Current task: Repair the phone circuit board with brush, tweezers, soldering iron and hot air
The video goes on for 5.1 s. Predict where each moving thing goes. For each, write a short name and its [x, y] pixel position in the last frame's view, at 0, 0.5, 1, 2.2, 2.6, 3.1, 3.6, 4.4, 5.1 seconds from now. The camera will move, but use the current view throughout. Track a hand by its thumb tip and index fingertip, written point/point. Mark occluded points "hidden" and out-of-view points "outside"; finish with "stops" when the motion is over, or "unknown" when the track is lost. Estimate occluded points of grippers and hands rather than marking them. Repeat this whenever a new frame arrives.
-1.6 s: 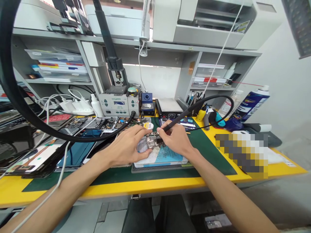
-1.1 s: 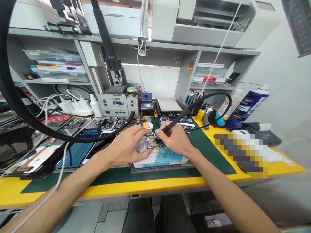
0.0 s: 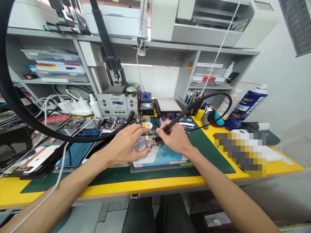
black soldering iron: [177, 119] [178, 122] [178, 120] [178, 121] [179, 123] [178, 123] [180, 124] [180, 125] [179, 127]

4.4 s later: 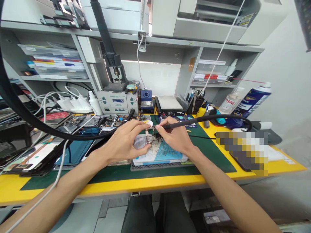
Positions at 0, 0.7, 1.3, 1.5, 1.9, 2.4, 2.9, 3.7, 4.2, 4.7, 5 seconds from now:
black soldering iron: [181, 123] [181, 125] [181, 125] [182, 125] [182, 124] [184, 122] [181, 125] [177, 125] [181, 123] [183, 124] [188, 119]
left hand: [148, 143]/[151, 127] [148, 143]/[152, 127] [148, 143]/[150, 127] [148, 143]/[151, 127] [148, 144]/[150, 128] [147, 144]/[151, 128] [148, 145]/[152, 130] [148, 146]/[152, 131] [148, 146]/[152, 131] [148, 147]/[152, 132] [148, 148]/[152, 134]
right hand: [157, 126]/[161, 130] [157, 128]/[161, 133] [157, 128]/[163, 133] [157, 127]/[163, 132] [158, 126]/[165, 132] [159, 126]/[165, 132] [157, 127]/[161, 132] [157, 132]/[161, 134] [158, 131]/[162, 134] [159, 133]/[163, 134] [165, 127]/[170, 130]

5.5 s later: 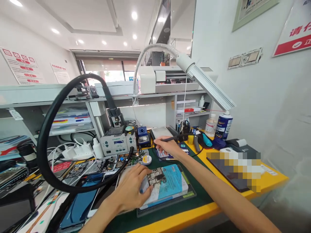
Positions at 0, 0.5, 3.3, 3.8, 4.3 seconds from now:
black soldering iron: [167, 139] [144, 127] hidden hidden hidden
right hand: [154, 141]/[155, 144] [138, 129]/[141, 129] [161, 157]/[161, 162] stops

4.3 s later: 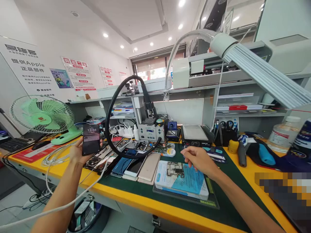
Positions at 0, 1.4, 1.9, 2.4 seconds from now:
black smartphone: [91, 138] hidden hidden [94, 144]

